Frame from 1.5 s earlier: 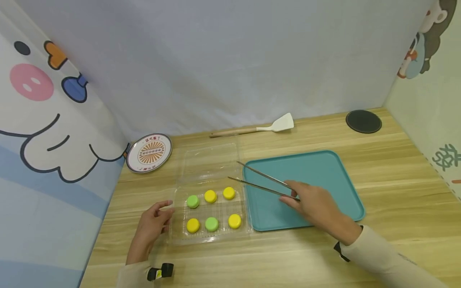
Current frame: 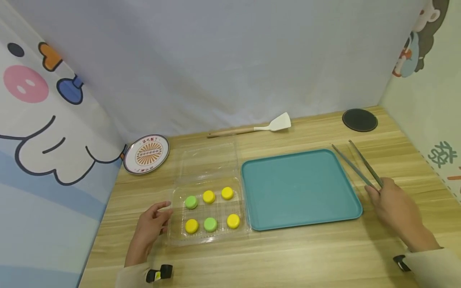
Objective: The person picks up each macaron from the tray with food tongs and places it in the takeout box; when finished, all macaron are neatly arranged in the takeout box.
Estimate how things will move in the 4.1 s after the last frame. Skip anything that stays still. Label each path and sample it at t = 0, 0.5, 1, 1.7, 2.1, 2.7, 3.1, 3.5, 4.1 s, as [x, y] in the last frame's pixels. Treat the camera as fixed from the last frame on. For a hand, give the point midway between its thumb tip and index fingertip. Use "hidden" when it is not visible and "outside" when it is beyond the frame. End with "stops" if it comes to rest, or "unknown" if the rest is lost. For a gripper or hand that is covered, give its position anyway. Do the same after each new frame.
metal food tongs: [366, 176] [371, 183] [370, 186] stops
clear plastic takeout box with hinged lid: [209, 189] [209, 189] [209, 189] [209, 189] [209, 189] [209, 187] [207, 180] [207, 193] [208, 201]
left hand: [172, 202] [172, 202] [172, 202] [166, 194] [165, 171] [174, 163] [170, 160] [168, 173] [165, 191]
right hand: [363, 184] [366, 197] [363, 200] [286, 170] [233, 154] [232, 151] [233, 149] [236, 164] [242, 179]

